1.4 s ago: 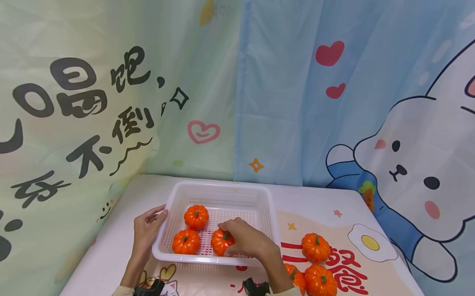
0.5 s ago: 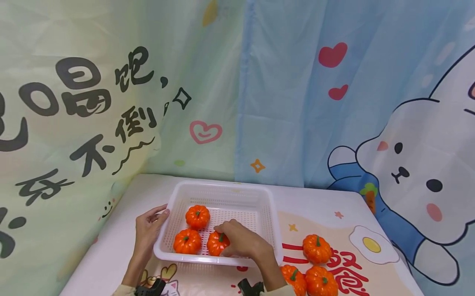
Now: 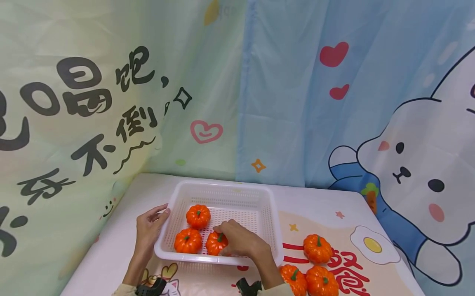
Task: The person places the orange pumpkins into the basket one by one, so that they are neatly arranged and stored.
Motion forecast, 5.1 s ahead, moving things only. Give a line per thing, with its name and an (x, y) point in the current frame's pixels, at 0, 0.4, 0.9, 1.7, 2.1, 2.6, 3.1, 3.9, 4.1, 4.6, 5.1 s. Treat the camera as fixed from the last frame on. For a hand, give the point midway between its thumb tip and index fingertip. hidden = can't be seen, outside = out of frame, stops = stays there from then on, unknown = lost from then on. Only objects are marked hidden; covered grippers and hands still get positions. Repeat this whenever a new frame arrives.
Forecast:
right hand: (223, 240) (222, 240) (221, 241) (222, 239) (226, 236) (239, 228) (260, 221) (289, 221) (295, 223) (306, 229) (313, 232)

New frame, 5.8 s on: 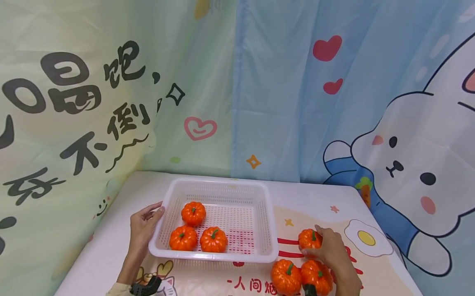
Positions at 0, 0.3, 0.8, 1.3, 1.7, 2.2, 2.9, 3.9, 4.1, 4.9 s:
small orange pumpkin: (311, 243) (311, 242) (312, 242) (312, 240) (311, 239) (310, 237) (309, 235) (303, 230) (302, 229) (297, 226)
right hand: (312, 234) (312, 236) (312, 236) (313, 235) (312, 234) (312, 232) (311, 231) (305, 226) (304, 225) (298, 223)

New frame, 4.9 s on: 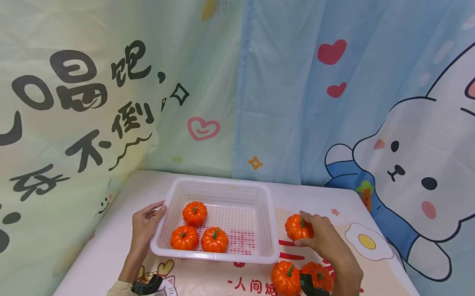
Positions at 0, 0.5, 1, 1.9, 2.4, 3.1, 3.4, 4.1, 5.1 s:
small orange pumpkin: (299, 228) (295, 226) (289, 223) (277, 220) (268, 219) (256, 219) (251, 218) (245, 217) (234, 211)
right hand: (300, 224) (296, 223) (290, 220) (279, 218) (270, 216) (258, 218) (254, 217) (249, 216) (239, 210)

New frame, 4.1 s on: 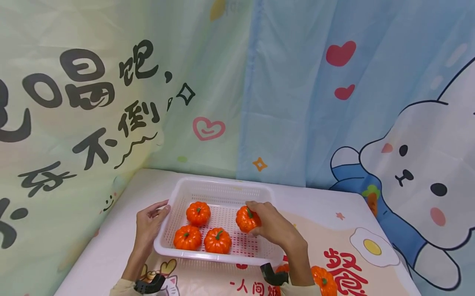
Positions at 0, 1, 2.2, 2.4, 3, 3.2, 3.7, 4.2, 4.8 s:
small orange pumpkin: (249, 219) (238, 212) (228, 211) (228, 211) (226, 211) (226, 211) (223, 212) stops
right hand: (252, 218) (242, 211) (233, 210) (233, 210) (231, 211) (231, 211) (229, 211) (229, 212) (228, 214)

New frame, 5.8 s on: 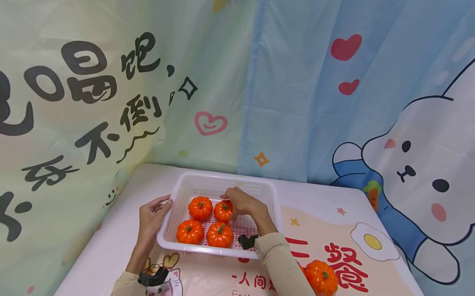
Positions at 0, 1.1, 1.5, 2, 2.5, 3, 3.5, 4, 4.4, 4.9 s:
right hand: (231, 209) (245, 203) (260, 205) (275, 213) (284, 221) (290, 234) (290, 251) (288, 264) (288, 268) (289, 268)

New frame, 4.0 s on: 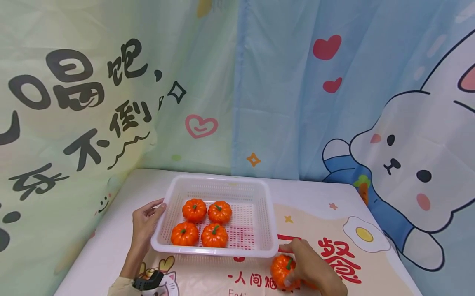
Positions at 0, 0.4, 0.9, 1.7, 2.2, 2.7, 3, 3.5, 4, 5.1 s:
small orange pumpkin: (286, 271) (286, 271) (285, 270) (290, 262) (296, 255) (298, 246) (294, 241) (285, 234) (276, 228) (258, 226)
right hand: (282, 260) (283, 265) (283, 264) (290, 257) (294, 250) (296, 242) (293, 237) (284, 232) (275, 227) (259, 225)

